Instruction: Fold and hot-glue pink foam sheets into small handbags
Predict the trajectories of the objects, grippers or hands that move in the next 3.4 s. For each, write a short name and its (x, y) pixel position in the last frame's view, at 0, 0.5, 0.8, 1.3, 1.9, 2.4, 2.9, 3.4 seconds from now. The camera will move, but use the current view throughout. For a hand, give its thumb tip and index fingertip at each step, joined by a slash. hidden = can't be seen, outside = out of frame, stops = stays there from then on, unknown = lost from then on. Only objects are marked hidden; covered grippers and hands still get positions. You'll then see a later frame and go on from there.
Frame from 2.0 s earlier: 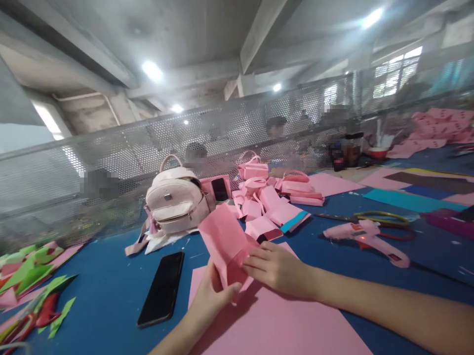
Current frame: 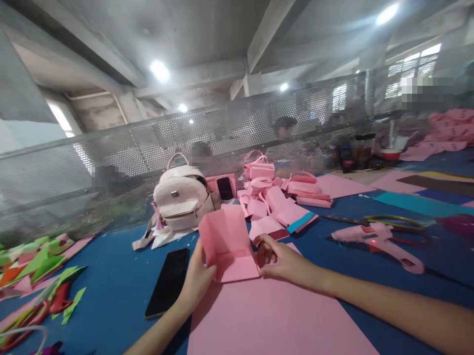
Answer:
creased pink foam sheet: (228, 245) (229, 242) (229, 239) (250, 253) (279, 308) (261, 307) (264, 313) (264, 314)
left hand: (217, 258)/(214, 237) (237, 277)/(246, 269) (229, 275)/(241, 267) (216, 260)/(223, 274) (234, 255)/(244, 263) (239, 257)/(249, 261) (234, 264)/(245, 262) (238, 262)/(244, 266)
right hand: (262, 275)/(255, 251) (262, 276)/(258, 263) (262, 275)/(258, 263) (275, 226)/(273, 225) (246, 253)/(245, 255) (253, 254)/(249, 263) (249, 257)/(242, 259) (248, 260)/(243, 265)

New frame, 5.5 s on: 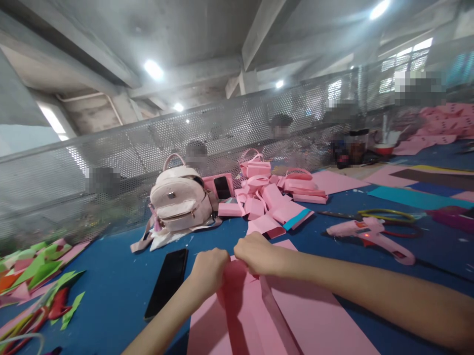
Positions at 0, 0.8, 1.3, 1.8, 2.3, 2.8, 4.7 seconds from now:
creased pink foam sheet: (256, 312) (261, 313) (265, 317) (264, 315) stops
left hand: (215, 271)/(223, 270) (225, 271)/(229, 268) (219, 272)/(226, 271) (226, 270)/(229, 269) (225, 272)/(225, 272) (226, 273)/(225, 272) (218, 281)/(225, 273)

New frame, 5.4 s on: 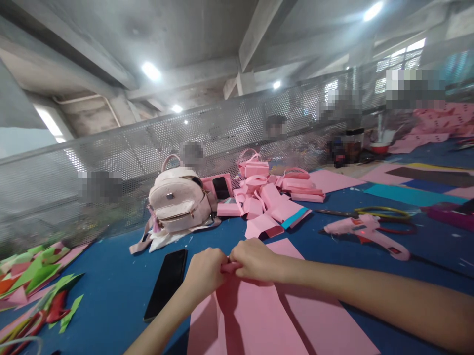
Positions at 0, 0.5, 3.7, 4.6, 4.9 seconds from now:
creased pink foam sheet: (256, 316) (253, 315) (261, 287) (257, 285) (261, 284)
pink hot glue gun: (364, 229) (364, 229) hidden (249, 254) (251, 251)
left hand: (228, 266)/(220, 277) (217, 275)/(218, 278) (237, 268)/(223, 273) (230, 271)/(211, 277) (230, 271)/(212, 279)

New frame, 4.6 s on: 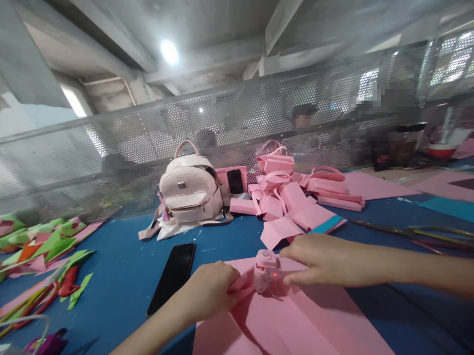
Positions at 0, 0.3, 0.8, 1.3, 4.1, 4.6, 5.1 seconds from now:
creased pink foam sheet: (285, 316) (291, 316) (298, 317) (295, 319) (287, 314) (291, 315) (290, 323)
pink hot glue gun: (273, 269) (275, 266) (279, 266) (271, 272) hidden hidden (447, 258)
left hand: (248, 287)/(224, 292) (248, 288)/(226, 295) (241, 293)/(230, 306) (247, 294)/(233, 307) (234, 283)/(234, 281) (230, 278)/(231, 275) (234, 281)/(236, 278)
right hand: (284, 280)/(299, 276) (287, 276)/(304, 272) (295, 273)/(307, 274) (282, 281)/(301, 282) unknown

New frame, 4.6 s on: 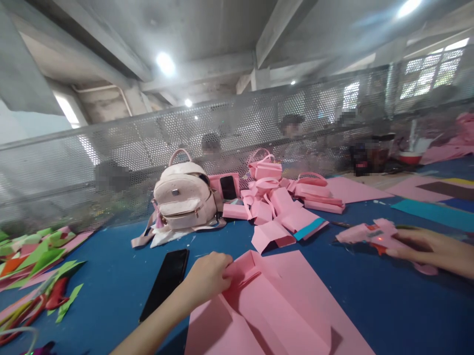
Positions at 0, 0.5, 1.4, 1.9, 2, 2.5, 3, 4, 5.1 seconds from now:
creased pink foam sheet: (274, 309) (274, 317) (266, 323) (265, 327) (265, 327) (267, 327) (266, 330) (269, 334) (270, 336)
left hand: (220, 278)/(221, 275) (224, 281)/(226, 278) (226, 274)/(232, 273) (222, 274)/(228, 271) (220, 276)/(227, 273) (218, 276)/(226, 273) (220, 277)/(226, 275) stops

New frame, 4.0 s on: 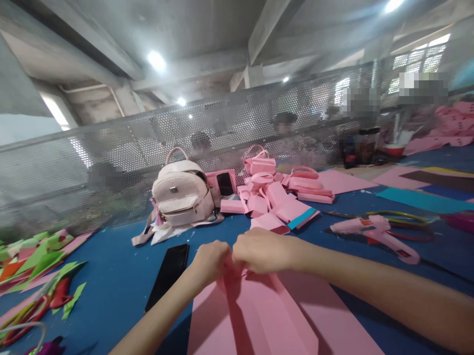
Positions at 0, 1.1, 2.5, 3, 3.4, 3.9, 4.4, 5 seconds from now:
creased pink foam sheet: (265, 310) (266, 311) (273, 307) (270, 310) (271, 311) (273, 312) (270, 317) (254, 300)
left hand: (222, 266)/(225, 262) (222, 265)/(227, 265) (219, 272)/(225, 267) (224, 275)/(227, 272) (229, 286)/(230, 272) (220, 281)/(228, 274) (219, 273)/(227, 272) (217, 252)/(215, 261)
right hand: (249, 262)/(246, 272) (246, 279)/(247, 288) unknown

